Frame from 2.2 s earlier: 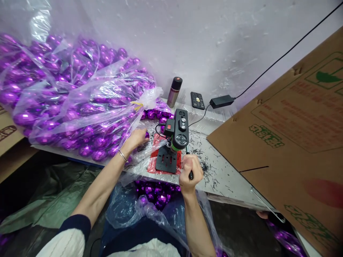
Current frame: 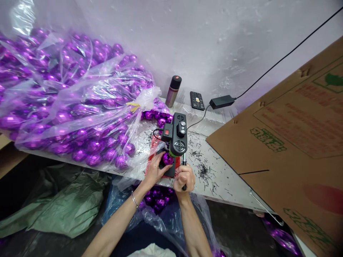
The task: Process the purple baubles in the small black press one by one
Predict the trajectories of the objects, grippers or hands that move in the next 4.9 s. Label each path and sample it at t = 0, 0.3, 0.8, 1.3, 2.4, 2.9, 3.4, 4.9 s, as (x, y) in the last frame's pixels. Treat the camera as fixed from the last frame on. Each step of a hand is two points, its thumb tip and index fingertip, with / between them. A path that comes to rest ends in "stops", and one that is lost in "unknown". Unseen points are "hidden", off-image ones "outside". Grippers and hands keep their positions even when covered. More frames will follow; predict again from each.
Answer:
shiny purple bauble: (168, 159) (167, 159) (168, 158) (169, 157) (168, 158) (168, 158) (163, 164) hidden
black-handled press lever: (184, 181) (180, 181) (184, 180) (183, 178) (177, 176) (185, 180) (195, 175) (189, 178)
left hand: (171, 164)/(167, 153) (171, 164)/(167, 153) (171, 164)/(167, 152) (171, 163)/(167, 152) (170, 164)/(167, 152) (170, 164)/(167, 152) (165, 171)/(159, 158) (135, 147)/(132, 141)
right hand: (183, 177)/(177, 180) (181, 177)/(175, 179) (180, 175)/(175, 178) (178, 174)/(173, 176) (174, 174)/(171, 175) (182, 173)/(176, 176) (191, 163)/(184, 172) (186, 168)/(179, 176)

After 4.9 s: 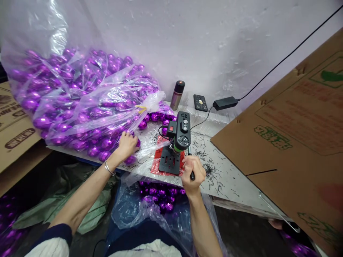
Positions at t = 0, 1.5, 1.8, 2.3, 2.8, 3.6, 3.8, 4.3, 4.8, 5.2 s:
shiny purple bauble: hidden (170, 157) (171, 156) (173, 158) (173, 159) (173, 158) (170, 166) hidden hidden hidden
shiny purple bauble: hidden hidden hidden hidden hidden hidden hidden hidden (156, 138) (158, 159)
black-handled press lever: (192, 171) (197, 168) (197, 169) (194, 173) (188, 176) (194, 173) (199, 169) (194, 173) (193, 173) (196, 170)
left hand: (142, 146)/(139, 140) (173, 162)/(170, 151) (174, 163)/(171, 151) (175, 164)/(172, 151) (176, 164)/(172, 152) (176, 165)/(173, 151) (171, 174)/(168, 158) unknown
right hand: (188, 162)/(182, 169) (193, 157)/(186, 166) (192, 158)/(186, 167) (190, 163)/(184, 170) (187, 170)/(180, 174) (193, 164)/(185, 171) (196, 157)/(189, 168) (192, 161)/(185, 171) (191, 161)/(184, 171) (192, 158)/(186, 168)

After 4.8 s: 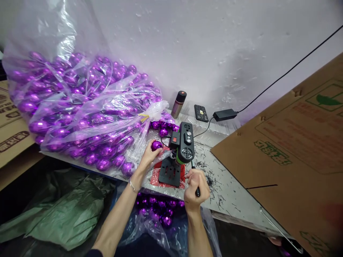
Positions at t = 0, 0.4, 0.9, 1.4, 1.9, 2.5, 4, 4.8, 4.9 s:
shiny purple bauble: (156, 146) (158, 169) (169, 166) (172, 167) (173, 168) (173, 168) (160, 193) hidden hidden
black-handled press lever: (197, 188) (200, 185) (199, 185) (197, 186) (190, 190) (199, 188) (198, 185) stops
left hand: (162, 147)/(159, 139) (164, 173)/(159, 160) (170, 171)/(166, 160) (174, 172)/(172, 160) (175, 173)/(172, 161) (176, 174)/(173, 161) (164, 202)/(159, 187) (162, 137)/(157, 131) (165, 140)/(163, 132)
right hand: (194, 175)/(187, 185) (196, 171)/(189, 182) (195, 173)/(188, 182) (194, 175)/(187, 183) (189, 184)/(182, 187) (197, 176)/(189, 186) (197, 174)/(188, 184) (194, 176)/(186, 184) (194, 176)/(186, 183)

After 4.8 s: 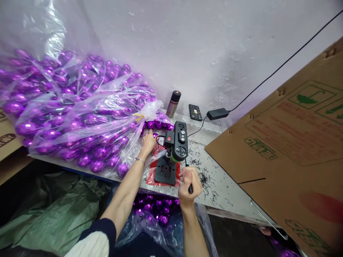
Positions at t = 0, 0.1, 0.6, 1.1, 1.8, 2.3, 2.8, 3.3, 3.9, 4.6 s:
shiny purple bauble: (154, 136) (156, 137) (152, 161) (164, 165) (168, 166) (168, 166) (168, 167) (169, 167) (169, 195) hidden
large tied plastic bag of purple baubles: (79, 111) (79, 111) (79, 111) (79, 111) (79, 111) (79, 111) (79, 111) (79, 111) (79, 111) (80, 97)
left hand: (157, 137)/(152, 131) (160, 140)/(158, 132) (149, 158)/(152, 159) (165, 168)/(161, 159) (170, 169)/(167, 160) (171, 170)/(167, 160) (171, 170)/(167, 160) (172, 170)/(167, 160) (165, 211)/(167, 192) (120, 128)/(116, 124)
right hand: (188, 173)/(181, 181) (188, 173)/(180, 180) (190, 168)/(184, 178) (188, 170)/(181, 178) (184, 176)/(177, 184) (183, 181)/(176, 185) (183, 181)/(176, 184) (185, 178)/(178, 185) (187, 173)/(181, 183) (186, 174)/(180, 185)

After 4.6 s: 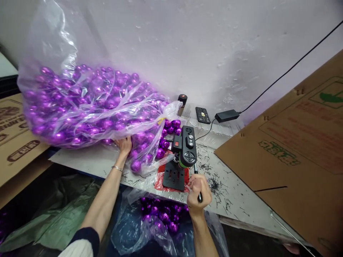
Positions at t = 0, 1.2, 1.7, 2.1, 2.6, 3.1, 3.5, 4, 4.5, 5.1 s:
shiny purple bauble: hidden (160, 155) (168, 170) (174, 170) (176, 171) (176, 172) (177, 172) (173, 197) hidden hidden
shiny purple bauble: hidden hidden hidden hidden hidden hidden hidden hidden (162, 150) (165, 169)
large tied plastic bag of purple baubles: (94, 106) (104, 112) stops
black-handled press lever: (199, 192) (198, 192) (206, 187) (204, 189) (199, 193) (194, 194) (192, 194) (202, 190) (200, 192) (204, 189)
left hand: (129, 133)/(125, 130) (163, 160)/(162, 148) (173, 174)/(167, 164) (177, 175)/(173, 164) (178, 177)/(174, 164) (180, 178)/(175, 164) (179, 177)/(174, 164) (168, 186)/(167, 169) (166, 153)/(162, 143) (164, 165)/(166, 164)
right hand: (196, 181)/(190, 192) (195, 181)/(188, 191) (201, 171)/(197, 186) (200, 175)/(192, 184) (195, 182)/(188, 190) (194, 188)/(187, 193) (191, 188)/(185, 192) (199, 178)/(192, 187) (197, 180)/(190, 191) (200, 175)/(193, 185)

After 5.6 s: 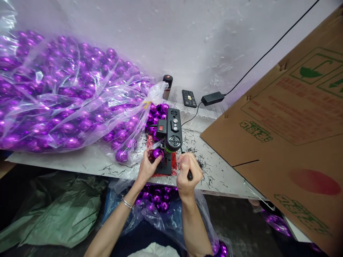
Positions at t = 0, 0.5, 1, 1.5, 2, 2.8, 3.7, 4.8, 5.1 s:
shiny purple bauble: (158, 154) (161, 155) (164, 158) (164, 159) (164, 159) (163, 161) hidden hidden hidden
shiny purple bauble: hidden hidden hidden hidden hidden hidden (153, 134) (159, 157) (153, 154)
black-handled press lever: (189, 171) (188, 172) (187, 174) (181, 177) (180, 178) (191, 169) (185, 174) (189, 171) (190, 170)
left hand: (160, 156)/(153, 149) (164, 160)/(158, 150) (166, 162)/(163, 153) (166, 163)/(162, 152) (166, 163)/(162, 152) (166, 169)/(162, 155) (157, 139)/(156, 133) (160, 163)/(157, 153) (148, 153)/(149, 148)
right hand: (184, 159)/(178, 170) (184, 160)/(178, 172) (183, 163)/(176, 173) (179, 169)/(173, 176) (179, 172)/(172, 177) (185, 159)/(178, 169) (182, 164)/(176, 175) (184, 159)/(178, 170) (185, 156)/(178, 168)

